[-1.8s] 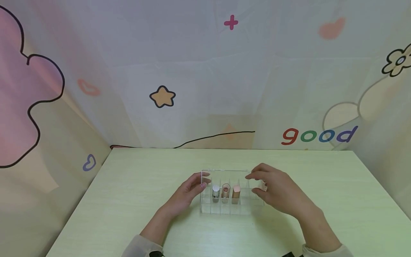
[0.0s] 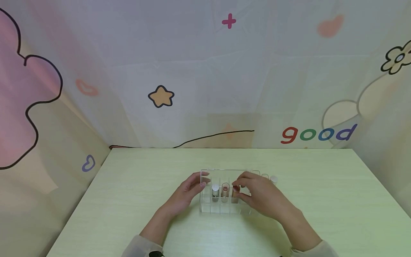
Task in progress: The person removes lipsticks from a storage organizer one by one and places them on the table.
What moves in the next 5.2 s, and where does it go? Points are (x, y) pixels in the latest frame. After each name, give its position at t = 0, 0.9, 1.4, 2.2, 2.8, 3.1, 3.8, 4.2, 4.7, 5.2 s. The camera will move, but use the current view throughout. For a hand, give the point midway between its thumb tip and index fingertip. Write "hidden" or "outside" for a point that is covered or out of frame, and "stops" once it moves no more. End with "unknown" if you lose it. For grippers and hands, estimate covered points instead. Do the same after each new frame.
gold square lipstick: (236, 194) (235, 194) (235, 193) (241, 184) (246, 180) (250, 178) (264, 170) (272, 168) (276, 167) (280, 168)
right hand: (235, 190) (235, 187) (236, 185) (243, 178) (250, 173) (254, 171) (267, 164) (274, 162) (277, 160) (279, 161)

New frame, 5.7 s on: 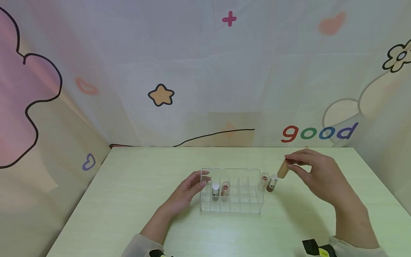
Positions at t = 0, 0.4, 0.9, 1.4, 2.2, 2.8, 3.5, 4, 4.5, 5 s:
gold square lipstick: (284, 168) (286, 170) (285, 174) (285, 175) (283, 177) (283, 179) (281, 182) stops
right hand: (283, 161) (284, 162) (284, 166) (284, 167) (282, 169) (281, 171) (279, 174) stops

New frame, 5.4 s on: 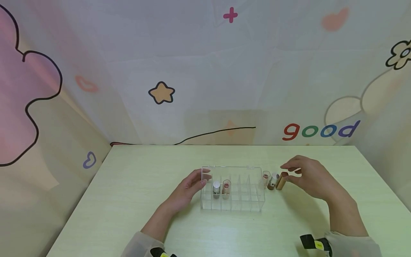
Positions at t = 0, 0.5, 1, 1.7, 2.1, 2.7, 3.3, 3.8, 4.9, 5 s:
right hand: (279, 171) (276, 169) (274, 169) (267, 171) (263, 172) (255, 173) (250, 175) (244, 177) (230, 180) (230, 180)

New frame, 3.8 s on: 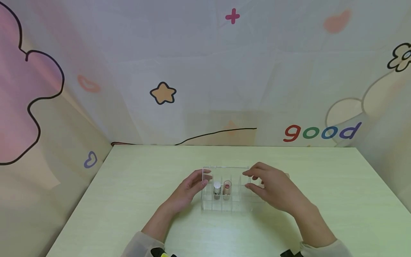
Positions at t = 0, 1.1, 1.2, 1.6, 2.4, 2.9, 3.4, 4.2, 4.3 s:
clear-capped rose gold lipstick: (227, 189) (227, 189) (227, 189) (227, 189) (228, 190) (228, 189) (230, 187) (233, 182) (234, 182)
right hand: (245, 178) (231, 181) (230, 181) (229, 181) (228, 185) (229, 183) (232, 180) (236, 176) (237, 175)

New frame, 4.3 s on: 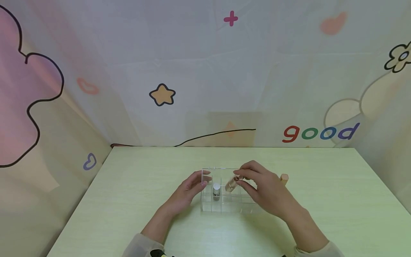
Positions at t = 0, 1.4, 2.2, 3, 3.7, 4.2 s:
clear-capped rose gold lipstick: (233, 183) (244, 174) (251, 170) (259, 168) (265, 167) (272, 166)
right hand: (236, 176) (251, 167) (257, 164) (264, 161) (269, 160) (276, 159)

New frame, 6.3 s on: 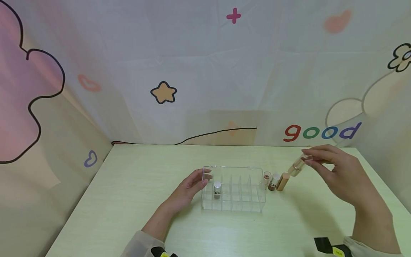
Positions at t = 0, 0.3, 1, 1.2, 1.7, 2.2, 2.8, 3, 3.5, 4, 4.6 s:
clear-capped rose gold lipstick: (298, 166) (301, 167) (301, 170) (301, 172) (299, 175) (296, 178) (295, 180) (295, 181) (294, 183) (292, 183) (291, 185)
right hand: (300, 156) (302, 158) (300, 161) (300, 162) (297, 165) (295, 168) (292, 171) (292, 172) (291, 173) stops

